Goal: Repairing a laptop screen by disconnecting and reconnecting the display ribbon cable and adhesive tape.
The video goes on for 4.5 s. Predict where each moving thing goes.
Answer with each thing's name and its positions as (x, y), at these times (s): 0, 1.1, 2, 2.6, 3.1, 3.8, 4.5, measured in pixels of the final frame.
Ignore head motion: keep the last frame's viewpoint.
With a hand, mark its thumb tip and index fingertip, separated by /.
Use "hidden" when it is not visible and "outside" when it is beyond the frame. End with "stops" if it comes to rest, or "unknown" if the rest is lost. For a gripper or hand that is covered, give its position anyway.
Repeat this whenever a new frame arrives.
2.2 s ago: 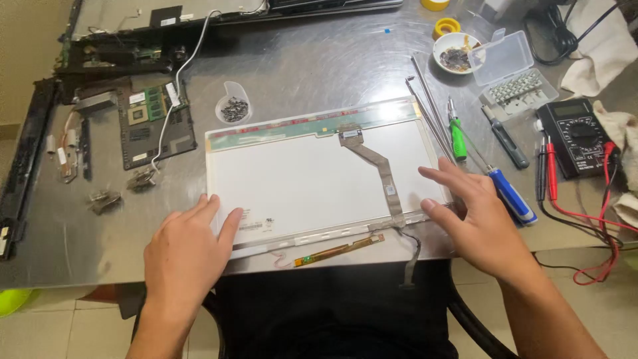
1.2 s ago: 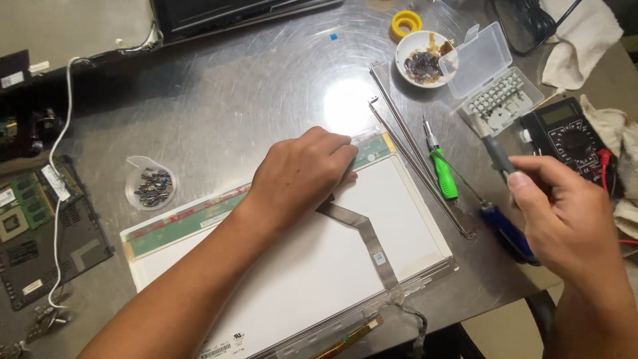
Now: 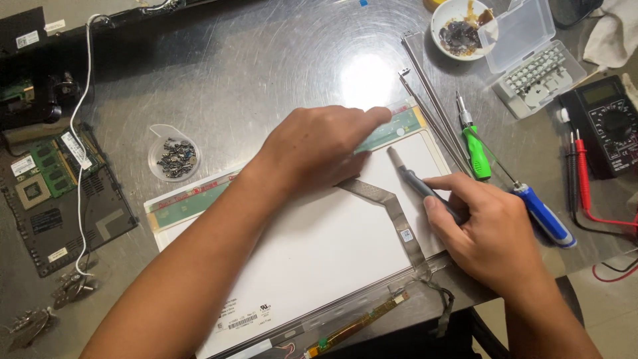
grey utility knife: (421, 185) (420, 179) (382, 105) (399, 96) (392, 111) (378, 121) (492, 42)
grey display ribbon cable: (399, 219) (331, 213) (400, 220) stops
left hand: (357, 149)/(382, 118) (344, 126)/(358, 116) (347, 96)/(344, 101) (376, 142)/(368, 113) (367, 124)/(368, 106) (360, 123)/(350, 98) (371, 162)/(379, 107)
right hand: (430, 202)/(427, 185) (337, 224)/(321, 197) (389, 123)/(392, 86) (393, 120)/(388, 104) (444, 97)/(393, 100) (419, 151)/(407, 131) (491, 63)/(466, 62)

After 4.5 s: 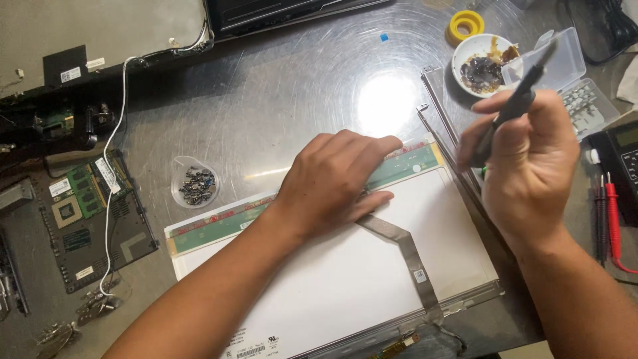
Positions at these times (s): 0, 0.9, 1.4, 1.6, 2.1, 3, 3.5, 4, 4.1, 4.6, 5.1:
grey utility knife: (513, 105) (427, 238) (452, 209) (445, 212) (431, 228) (419, 213) (409, 216) (377, 231) (389, 231) (373, 223) (377, 223)
left hand: (386, 197)/(396, 147) (399, 169)/(396, 175) (366, 188)/(389, 162) (393, 197)/(387, 170) (373, 183)/(384, 169) (335, 207)/(360, 171) (316, 203)/(321, 185) (321, 204)/(318, 183) (318, 212)/(312, 185) (317, 212)/(312, 186) (294, 204)/(304, 177)
right hand: (512, 121)/(487, 111) (416, 236)/(418, 223) (441, 204)/(457, 183) (436, 212)/(444, 182) (433, 241)/(419, 207) (407, 204)/(431, 209) (401, 206)/(404, 188) (369, 220)/(368, 203) (380, 219)/(378, 208) (368, 213)/(371, 203) (369, 210)/(377, 204)

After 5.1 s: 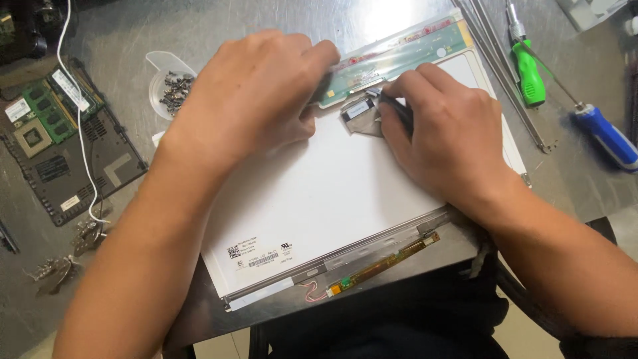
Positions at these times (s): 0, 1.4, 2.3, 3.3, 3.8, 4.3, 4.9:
grey utility knife: (399, 110) (370, 127) (351, 127) (334, 133) (312, 134) (316, 139) (258, 158)
left hand: (298, 107)/(308, 70) (290, 102)/(306, 76) (265, 124)/(266, 78) (271, 126)/(269, 81) (215, 131)/(234, 109) (206, 139)/(226, 114) (206, 138)/(209, 105)
right hand: (384, 105)/(394, 97) (361, 128)/(369, 129) (339, 127)/(354, 117) (329, 137)/(342, 132) (301, 134)/(316, 126) (318, 145)/(331, 140) (252, 162)/(267, 154)

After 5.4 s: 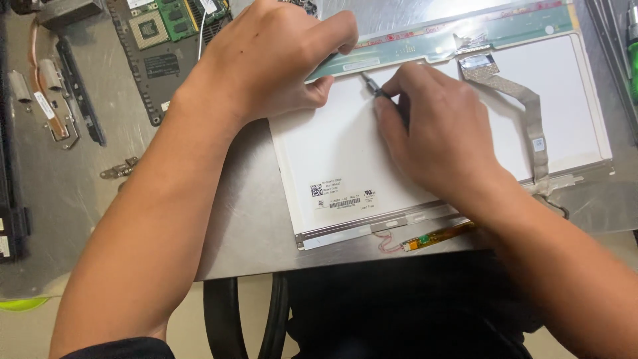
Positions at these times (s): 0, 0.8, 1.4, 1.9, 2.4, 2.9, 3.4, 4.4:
grey utility knife: (385, 97) (366, 93) (376, 97) (395, 101) (343, 120) (426, 138) (454, 111) (359, 116)
left hand: (313, 77)/(332, 41) (287, 81)/(307, 43) (290, 87)/(303, 45) (288, 89)/(301, 47) (295, 90)/(299, 51) (386, 105)/(377, 102) (363, 61)/(348, 62) (314, 82)/(318, 58)
right hand: (380, 101)/(397, 98) (359, 94)/(374, 89) (380, 104)/(392, 103) (399, 108)/(408, 109) (345, 125)/(349, 124) (418, 103)/(405, 131) (464, 96)/(447, 108) (364, 121)/(350, 105)

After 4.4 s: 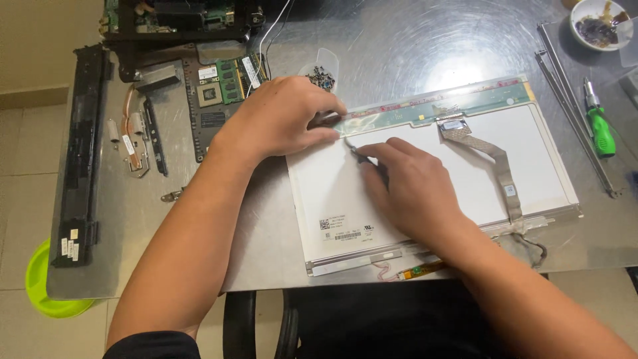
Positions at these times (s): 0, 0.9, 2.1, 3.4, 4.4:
grey utility knife: (367, 162) (383, 153) (367, 152) (351, 175) (380, 235)
left hand: (332, 134)/(337, 117) (322, 140)/(341, 107) (301, 151)/(320, 112) (311, 149)/(322, 131) (310, 146)/(325, 129)
right hand: (371, 165)/(360, 152) (379, 154)/(379, 142) (366, 157)/(380, 153) (354, 176)/(347, 173) (388, 240)/(370, 230)

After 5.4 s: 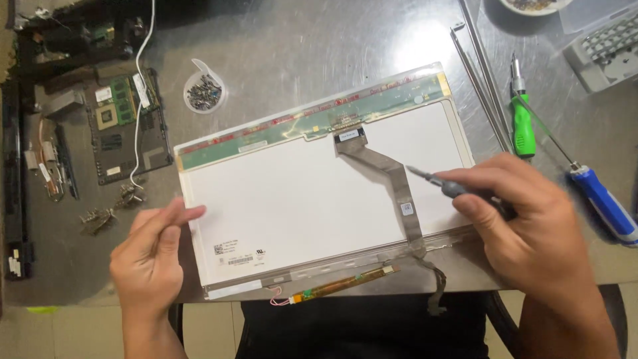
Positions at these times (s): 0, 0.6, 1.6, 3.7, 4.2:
white laptop LCD panel: (329, 182) (328, 186) (316, 193) (339, 166) (325, 273)
grey utility knife: (457, 189) (473, 202) (484, 201) (530, 232) (532, 255)
grey display ribbon cable: (401, 186) (401, 186) (401, 186) (447, 196) (416, 258)
left hand: (179, 223)/(179, 198) (198, 217)/(175, 188) (215, 248)/(197, 206) (154, 295)/(124, 239) outside/(216, 306)
right hand: (456, 196)/(443, 178) (470, 209)/(464, 189) (488, 208)/(470, 187) (532, 212)/(516, 206) (531, 238)/(548, 244)

